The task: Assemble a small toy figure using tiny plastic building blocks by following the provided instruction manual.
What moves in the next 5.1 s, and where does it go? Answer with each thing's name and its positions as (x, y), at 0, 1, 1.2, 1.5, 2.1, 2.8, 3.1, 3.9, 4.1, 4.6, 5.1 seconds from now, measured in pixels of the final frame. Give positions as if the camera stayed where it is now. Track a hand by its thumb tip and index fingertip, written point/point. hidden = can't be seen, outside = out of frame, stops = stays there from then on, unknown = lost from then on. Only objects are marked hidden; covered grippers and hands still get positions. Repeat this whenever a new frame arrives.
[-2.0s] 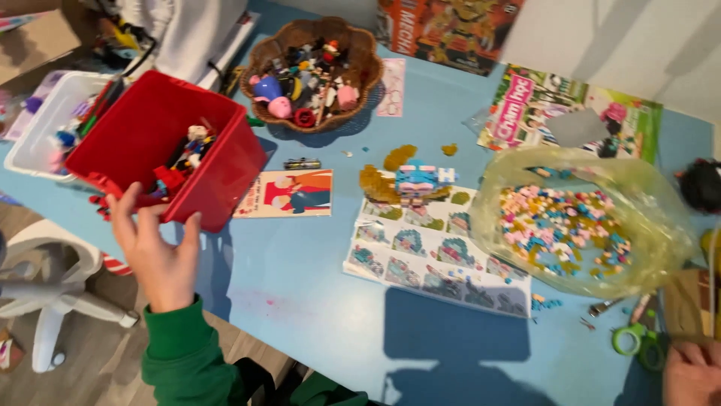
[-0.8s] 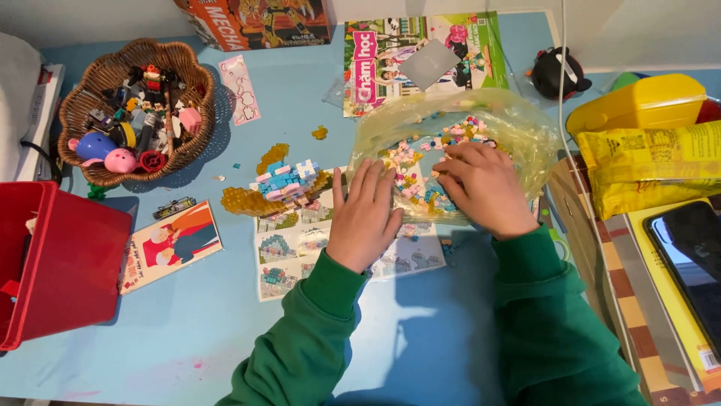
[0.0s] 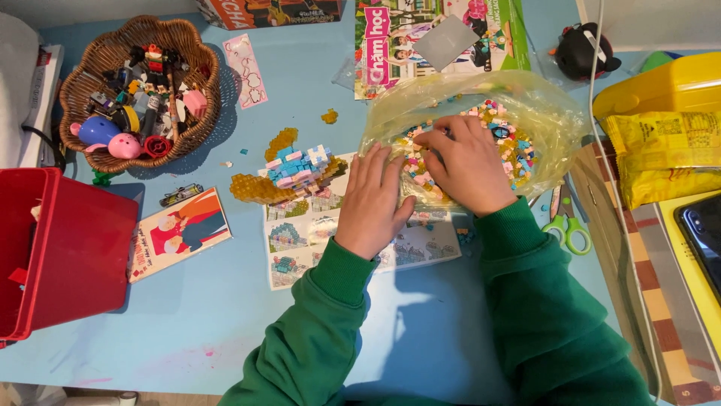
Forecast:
left hand: (412, 197)/(402, 159) (410, 200)/(410, 173) (409, 199)/(417, 177) (408, 198)/(415, 177) (383, 200)/(403, 174) (367, 255)/(371, 233) (366, 253)/(375, 237) (371, 254)/(377, 237) stops
right hand: (429, 155)/(423, 146) (458, 180)/(453, 176) (448, 182)/(436, 181) (443, 180)/(438, 177) (440, 179)/(445, 179) (403, 256)/(402, 251) (408, 264)/(410, 258) (452, 222)/(454, 212) (509, 172)/(500, 166) (502, 174)/(499, 166) (506, 182)/(510, 175)

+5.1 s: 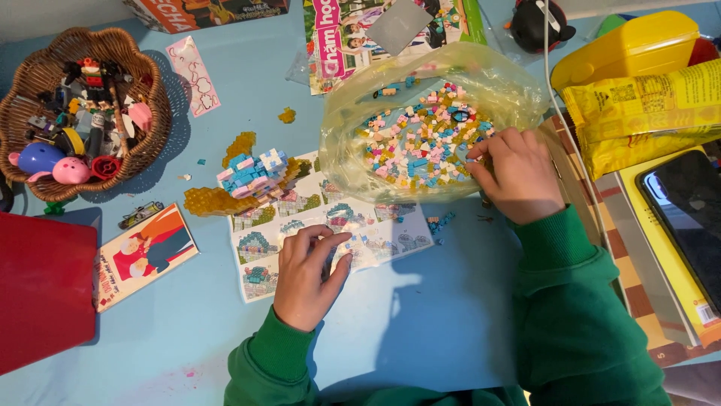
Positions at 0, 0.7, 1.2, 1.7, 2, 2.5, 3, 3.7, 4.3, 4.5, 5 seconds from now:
left hand: (346, 258)/(346, 238) (346, 258)/(348, 238) (347, 260)/(349, 238) (349, 257)/(349, 236) (349, 258)/(348, 237) (349, 257)/(348, 237) (420, 257)/(422, 228) (458, 255)/(452, 221) stops
right hand: (474, 165)/(477, 158) (486, 161)/(484, 152) (476, 162)/(475, 154) (463, 146)/(472, 142) (466, 148)/(474, 140) (482, 167)/(482, 154) (479, 212)/(475, 201) (472, 202)/(465, 186) (444, 192)/(442, 182) (445, 193)/(441, 181) (491, 180)/(494, 161)

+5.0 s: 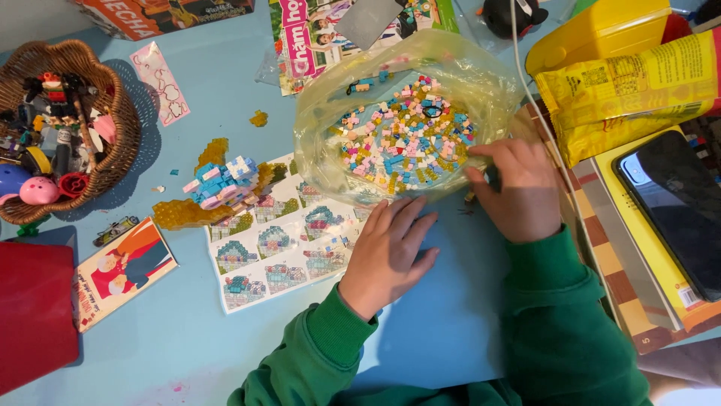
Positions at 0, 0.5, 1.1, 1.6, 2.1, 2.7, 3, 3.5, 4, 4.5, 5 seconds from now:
left hand: (435, 249)/(433, 218) (438, 249)/(436, 217) (437, 250)/(438, 218) (435, 248)/(432, 224) (435, 249)/(430, 222) (432, 249)/(431, 220) (430, 246)/(429, 216) (423, 231)/(428, 203) (357, 151)/(323, 103) (344, 138)/(283, 80) (332, 109)/(329, 102)
right hand: (471, 172)/(472, 153) (479, 157)/(477, 144) (429, 153)/(422, 127) (404, 154)/(402, 123) (389, 168)/(397, 125) (421, 144)/(423, 118) (415, 135)/(421, 94) (390, 147)/(377, 121) (394, 130)/(388, 112) (384, 127)/(365, 106) (374, 133)/(358, 121)

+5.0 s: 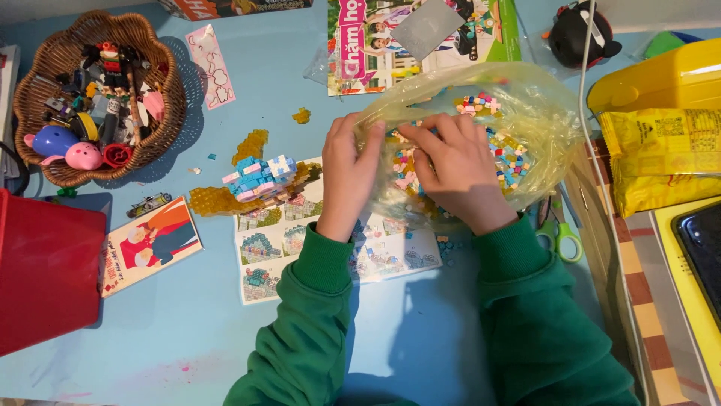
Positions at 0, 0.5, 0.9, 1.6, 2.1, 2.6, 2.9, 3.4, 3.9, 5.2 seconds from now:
left hand: (381, 122)/(379, 113) (382, 118)/(381, 111) (414, 138)/(355, 79) (528, 227)/(495, 127) (569, 260)/(563, 173) outside outside outside outside outside
right hand: (418, 151)/(404, 136) (437, 152)/(440, 147) (459, 127)/(473, 139) unknown

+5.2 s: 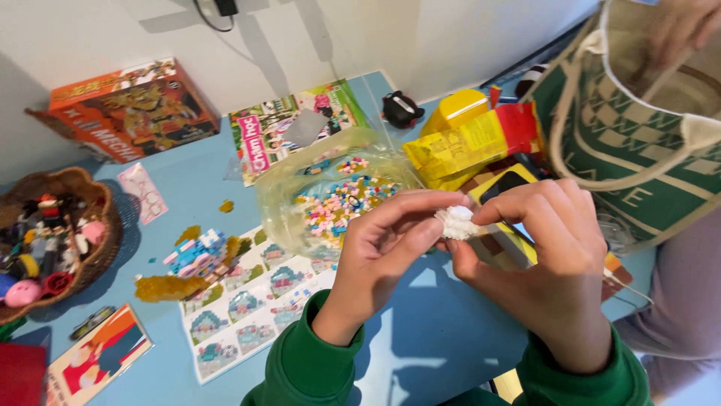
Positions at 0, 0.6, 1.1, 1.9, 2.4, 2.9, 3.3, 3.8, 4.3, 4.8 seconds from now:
white mini-block assembly: (457, 223) (362, 222) (357, 214) (357, 227) (358, 232) (356, 233) (355, 232) (358, 235) (368, 241) (354, 243)
left hand: (437, 223)/(460, 205) (333, 223)/(358, 202) (352, 230)/(357, 196) (358, 239)/(354, 215) (351, 238)/(353, 222) (356, 246)/(350, 235) (361, 245)/(347, 234) (366, 248)/(352, 237) (367, 257)/(356, 244) (362, 258)/(337, 224)
right hand: (459, 225)/(484, 222) (365, 228)/(383, 220) (362, 221)/(375, 213) (368, 236)/(369, 216) (364, 244)/(366, 234) (368, 241)/(364, 227) (365, 236)/(368, 224) (365, 241)/(365, 234) (373, 246)/(377, 239) (365, 247)/(363, 234)

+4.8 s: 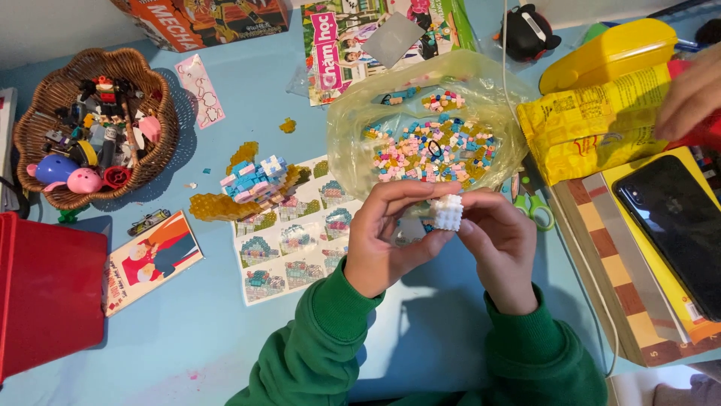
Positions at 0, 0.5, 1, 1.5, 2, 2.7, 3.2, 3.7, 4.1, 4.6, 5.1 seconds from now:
white mini-block assembly: (446, 213) (382, 199) (385, 197) (411, 211) (419, 217) (419, 214) (416, 208) (413, 207) stops
tiny blue brick: hidden hidden (445, 219) (429, 213) (437, 220) (438, 211) (436, 208) (429, 214) (428, 213) stops
left hand: (459, 239)/(434, 189) (392, 215)/(378, 180) (393, 216)/(380, 178) (417, 229)/(402, 191) (419, 239)/(408, 195) (422, 234)/(415, 194) (418, 229)/(410, 192) (411, 226)/(409, 186) stops
right hand: (454, 219)/(454, 201) (487, 210)/(482, 201) (453, 223)/(452, 216) (430, 215)/(437, 203) (437, 225)/(445, 211) (435, 224)/(442, 202) (443, 218)/(437, 192) (436, 223)/(438, 191) (435, 221)/(438, 198) (432, 224)/(437, 203) (431, 224)/(434, 205)

